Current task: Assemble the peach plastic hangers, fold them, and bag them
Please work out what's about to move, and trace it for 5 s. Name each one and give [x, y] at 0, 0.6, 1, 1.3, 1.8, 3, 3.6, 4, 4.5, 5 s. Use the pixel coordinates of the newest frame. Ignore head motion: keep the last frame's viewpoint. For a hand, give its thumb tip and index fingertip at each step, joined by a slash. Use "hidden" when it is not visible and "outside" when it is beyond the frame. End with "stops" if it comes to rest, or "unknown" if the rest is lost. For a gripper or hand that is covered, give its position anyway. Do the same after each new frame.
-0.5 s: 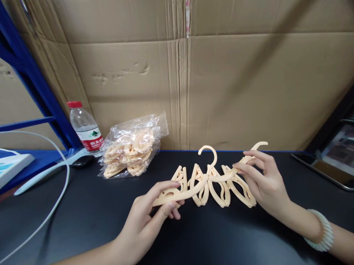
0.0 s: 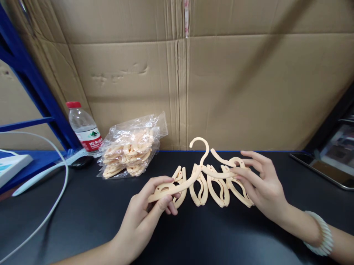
peach folding hanger: [200, 169] [198, 168] [201, 168] [210, 196] [198, 215] [202, 233] [218, 219] [249, 171] [255, 180] [255, 184]
left hand: [170, 193]/[174, 183] [168, 190]/[166, 179] [173, 191]/[170, 197] [174, 190]/[171, 196] [187, 205]/[184, 211] [193, 214]/[194, 218] [196, 219]/[196, 213] [187, 221]/[195, 218] [185, 224]/[197, 220] [186, 228]/[199, 219]
right hand: [242, 172]/[231, 171] [237, 175]/[232, 167] [242, 166]/[241, 157] [243, 166]/[240, 167] [237, 248]/[211, 213] outside/[202, 231] [238, 229]/[210, 195] [242, 160]/[236, 161] [246, 171]/[243, 173] [245, 174]/[243, 177]

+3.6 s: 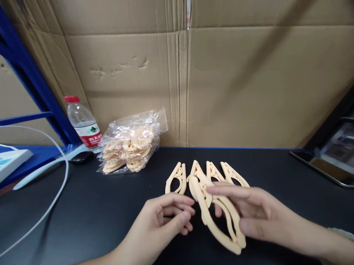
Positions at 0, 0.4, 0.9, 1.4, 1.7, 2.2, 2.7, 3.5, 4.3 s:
peach folding hanger: [218, 213] [249, 167] [254, 176] [255, 181] [253, 179] [254, 179] [239, 158] hidden [238, 158]
peach folding hanger: [176, 182] [176, 182] [176, 182] [176, 182] [176, 182] [174, 178] [174, 157] stops
peach folding hanger: [197, 173] [197, 173] [197, 173] [197, 173] [197, 173] [195, 177] [191, 157] stops
peach folding hanger: [216, 176] [216, 176] [216, 176] [216, 176] [216, 176] [216, 180] [207, 158] stops
peach folding hanger: [236, 179] [236, 179] [236, 179] [236, 179] [236, 179] [234, 180] [225, 156] stops
left hand: [195, 214]/[196, 208] [186, 215]/[194, 213] [185, 219]/[197, 215] [186, 222]/[198, 214] [181, 220]/[198, 205] [188, 226]/[197, 191] [189, 183]/[192, 164] [183, 167]/[187, 158] [169, 153]/[167, 141]
right hand: [238, 224]/[210, 190] [243, 157]/[236, 158] [246, 167]/[242, 169] [245, 170]/[242, 173] [237, 187]/[228, 165] [221, 201]/[210, 176] [208, 168]/[203, 154] [214, 161]/[211, 160] [216, 159]/[214, 162]

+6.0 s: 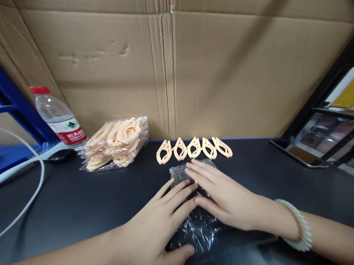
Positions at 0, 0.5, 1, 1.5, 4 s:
peach folding hanger: [222, 148] [222, 148] [222, 148] [222, 148] [212, 213]
empty clear plastic bag: [202, 210] [206, 206] [202, 206] [203, 206] [204, 191]
left hand: [185, 248]/[205, 200] [185, 246]/[192, 183] [183, 247]/[189, 186] [178, 224]/[187, 197] [169, 225]/[204, 198]
right hand: [197, 198]/[184, 171] [198, 213]/[189, 170] [197, 232]/[182, 184] [207, 177]/[195, 163] [227, 248]/[208, 242]

